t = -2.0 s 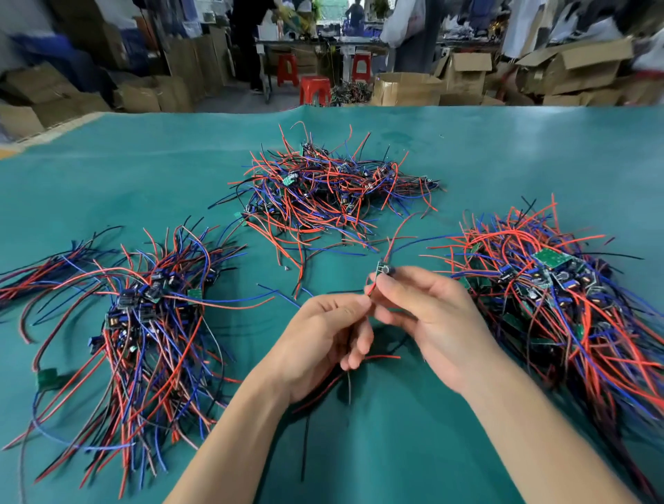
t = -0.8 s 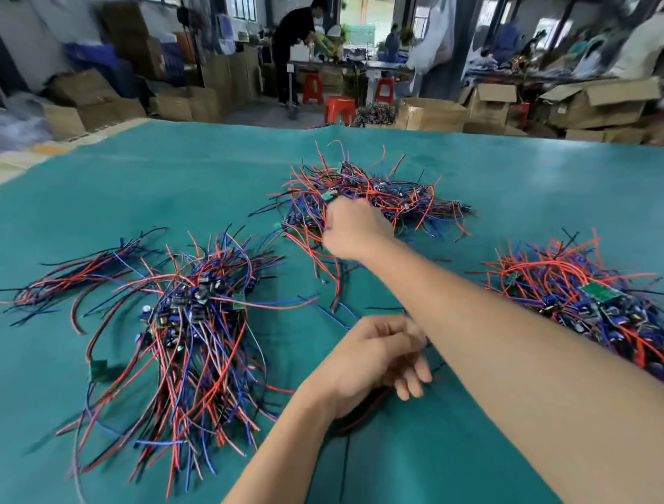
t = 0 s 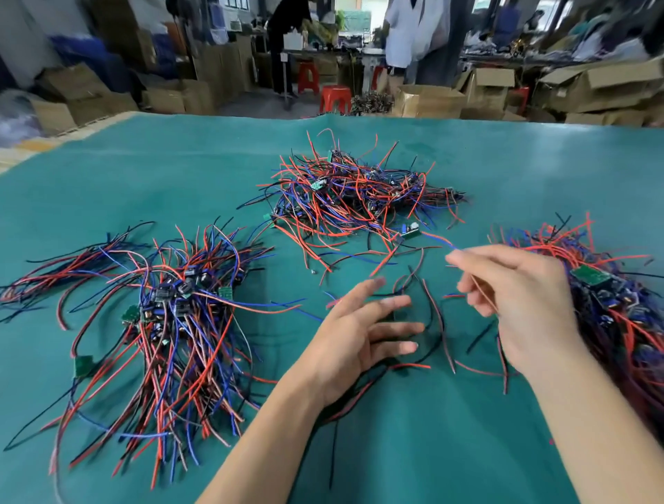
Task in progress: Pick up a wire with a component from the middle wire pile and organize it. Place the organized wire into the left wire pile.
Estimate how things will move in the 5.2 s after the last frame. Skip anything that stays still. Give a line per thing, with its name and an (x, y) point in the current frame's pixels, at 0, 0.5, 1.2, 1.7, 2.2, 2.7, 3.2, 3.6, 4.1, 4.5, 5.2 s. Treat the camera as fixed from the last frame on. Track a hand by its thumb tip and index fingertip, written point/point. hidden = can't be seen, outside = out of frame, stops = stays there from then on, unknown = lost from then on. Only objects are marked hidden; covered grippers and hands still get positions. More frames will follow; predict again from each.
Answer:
small circuit board with red, black and blue wires: (411, 230) (378, 302) (391, 297) (405, 308) (411, 326) (411, 303) (412, 288) (491, 250) (219, 206) hidden hidden
small circuit board with red, black and blue wires: hidden hidden hidden hidden hidden hidden hidden hidden hidden (381, 228) (402, 220)
left hand: (398, 304)/(396, 277) (379, 287)/(396, 278) (383, 292)/(384, 262) (400, 295)/(408, 321) (411, 318)/(399, 345) (400, 312)/(412, 319) (401, 308)/(406, 325) (426, 344)/(436, 363) (391, 343)/(416, 361) (406, 326)/(419, 340) (387, 300)/(396, 298)
right hand: (449, 258)/(451, 264) (433, 295)/(438, 290) (402, 284)/(393, 295) (412, 292)/(407, 282) (443, 290)/(442, 282) (514, 265)/(504, 265) (405, 299)/(405, 295) (496, 245)/(496, 246) (215, 170)/(236, 225) (385, 238)/(383, 229) (434, 250)/(421, 251)

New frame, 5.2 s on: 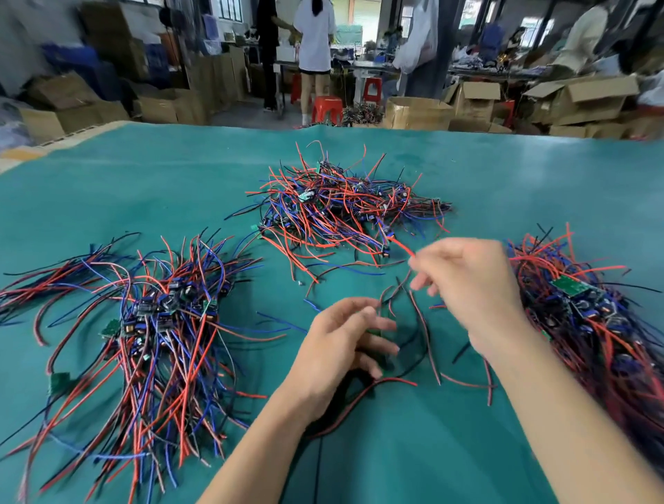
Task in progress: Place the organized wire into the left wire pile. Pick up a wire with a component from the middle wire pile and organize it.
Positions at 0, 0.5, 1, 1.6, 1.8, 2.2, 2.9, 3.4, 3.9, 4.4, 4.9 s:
small circuit board with red, black and blue wires: (386, 233) (366, 295) (403, 334) (388, 308) (388, 305) (452, 272) (406, 333) (537, 273) hidden hidden hidden
small circuit board with red, black and blue wires: (384, 250) (384, 250) (384, 250) (384, 250) (384, 250) (384, 250) (384, 250) (384, 250) (384, 250) (379, 256) (427, 278)
left hand: (372, 313)/(382, 310) (369, 304)/(392, 326) (401, 340)/(406, 378) (390, 321)/(396, 353) (389, 323)/(400, 358) (402, 333)/(414, 367) (381, 308)/(404, 311) (365, 293)/(386, 295) (379, 324)/(392, 320) (377, 326)/(390, 320) (373, 308)/(386, 306)
right hand: (417, 263)/(406, 263) (399, 306)/(390, 309) (435, 284)/(435, 291) (512, 268)/(497, 279) (378, 316)/(378, 307) (439, 276)/(448, 273) (399, 312)/(391, 322) (513, 248)/(514, 264) (536, 265)/(571, 277) (375, 250)/(389, 245) (421, 273)/(422, 267)

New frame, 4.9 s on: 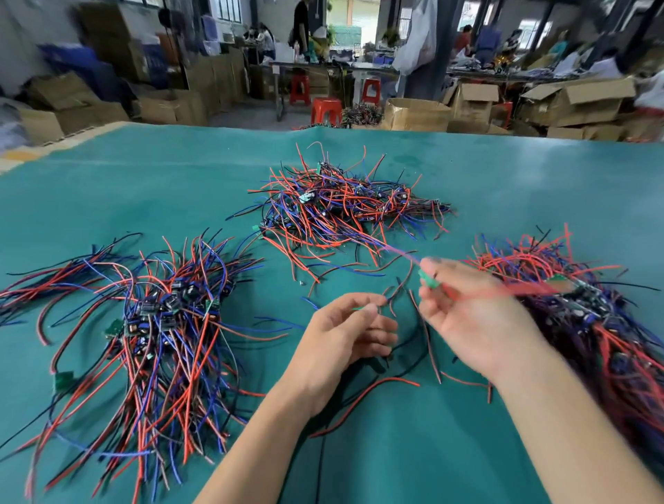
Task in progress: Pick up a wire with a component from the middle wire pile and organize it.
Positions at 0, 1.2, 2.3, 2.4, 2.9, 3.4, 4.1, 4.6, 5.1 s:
small circuit board with red, black and blue wires: (428, 277) (396, 326) (387, 309) (386, 308) (426, 281) (413, 122) hidden hidden hidden
small circuit board with red, black and blue wires: hidden hidden hidden hidden hidden hidden hidden (360, 254) (375, 311)
left hand: (374, 308)/(387, 306) (403, 335)/(403, 349) (378, 324)/(387, 310) (378, 319)/(377, 314) (390, 327)/(401, 348) (397, 334)/(403, 345) (385, 339)/(393, 336) (362, 305)/(370, 301) (381, 319)/(392, 335)
right hand: (422, 273)/(423, 267) (440, 273)/(439, 286) (380, 319)/(383, 302) (380, 320)/(386, 302) (423, 291)/(427, 279) (396, 134)/(407, 122) (304, 262)/(311, 258) (409, 267)/(415, 277) (398, 310)/(402, 330)

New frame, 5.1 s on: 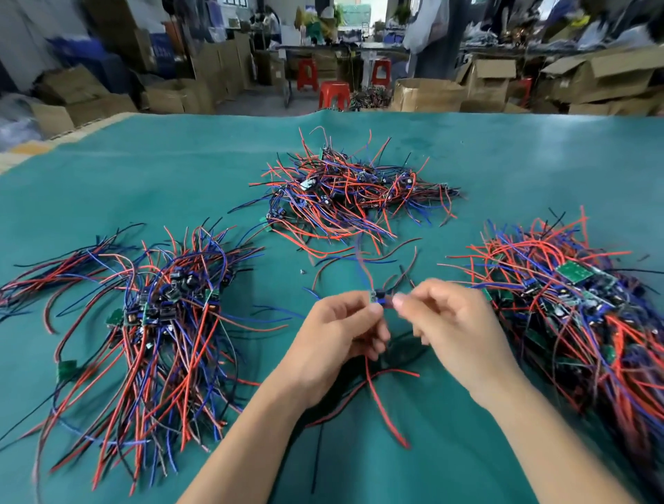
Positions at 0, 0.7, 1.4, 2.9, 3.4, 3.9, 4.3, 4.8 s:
small circuit board with red, black and blue wires: (379, 298) (404, 322) (396, 311) hidden (230, 273) stops
small circuit board with red, black and brown wires: hidden hidden hidden hidden hidden (303, 223) (378, 300) (370, 304)
left hand: (381, 307)/(391, 323) (403, 326)/(411, 357) (398, 320)/(408, 349) (400, 330)/(410, 357) (372, 346)/(373, 348) (383, 328)/(399, 325) (347, 275)/(361, 279) (379, 310)/(374, 296)
right hand: (396, 298)/(401, 318) (446, 271)/(441, 277) (406, 293)/(398, 296) unknown

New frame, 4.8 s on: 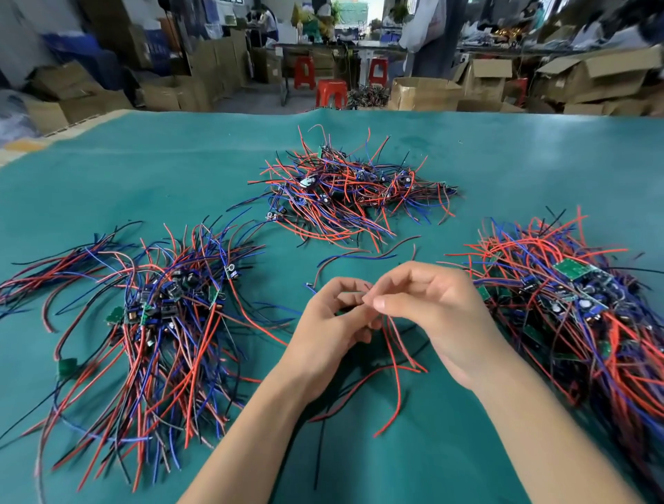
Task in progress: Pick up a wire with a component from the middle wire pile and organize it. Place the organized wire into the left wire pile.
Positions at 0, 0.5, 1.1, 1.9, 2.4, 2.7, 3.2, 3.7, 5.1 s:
small circuit board with red, black and brown wires: (371, 301) (366, 281) (380, 295) (397, 319) (395, 308) (398, 312) (398, 280) (550, 191) hidden
left hand: (380, 307)/(375, 294) (366, 295)/(370, 277) (383, 309)/(388, 293) (390, 324)/(396, 332) (389, 319)/(390, 330) (391, 322)/(394, 333) (387, 301)/(393, 322) (397, 316)/(407, 335) (376, 310)/(387, 305)
right hand: (378, 303)/(374, 300) (396, 290)/(386, 295) (384, 319)/(383, 292) (395, 306)/(377, 301) (419, 263)/(419, 264) (488, 253)/(479, 251) (386, 291)/(396, 278) (532, 191)/(552, 191) (376, 223)/(366, 214)

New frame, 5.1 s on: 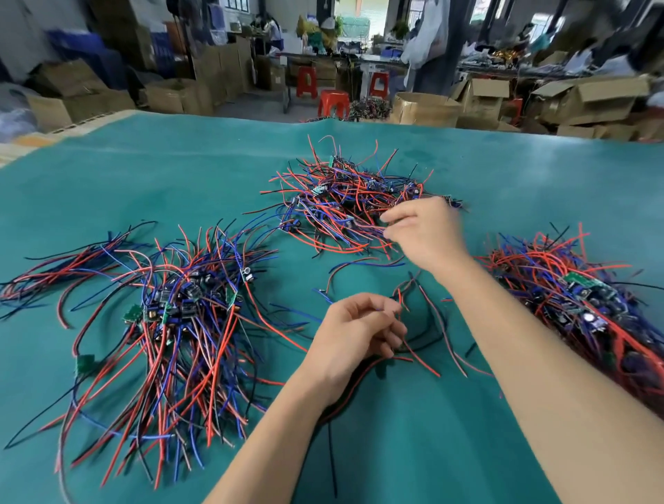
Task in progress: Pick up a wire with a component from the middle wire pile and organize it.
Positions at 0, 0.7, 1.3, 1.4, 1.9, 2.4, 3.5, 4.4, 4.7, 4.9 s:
small circuit board with red, black and blue wires: (351, 223) (385, 299) (399, 309) (398, 306) (406, 299) (417, 291) (426, 295) (408, 310) (412, 324) (420, 334)
left hand: (390, 318)/(400, 313) (385, 313)/(395, 304) (395, 310)/(407, 312) (391, 307)/(404, 308) (393, 309)/(400, 288) (396, 293)/(416, 310) (411, 326)/(425, 340) (412, 308)/(425, 337) (428, 328)/(423, 354) (430, 340)/(424, 366)
right hand: (389, 233)/(379, 224) (403, 292)/(405, 304) (409, 296)/(399, 301) (405, 301)/(400, 300) (415, 289)/(415, 292) (427, 288)/(430, 277) (434, 288)/(442, 290) (406, 296)/(406, 299) (442, 282)/(443, 289) (478, 274)/(479, 278)

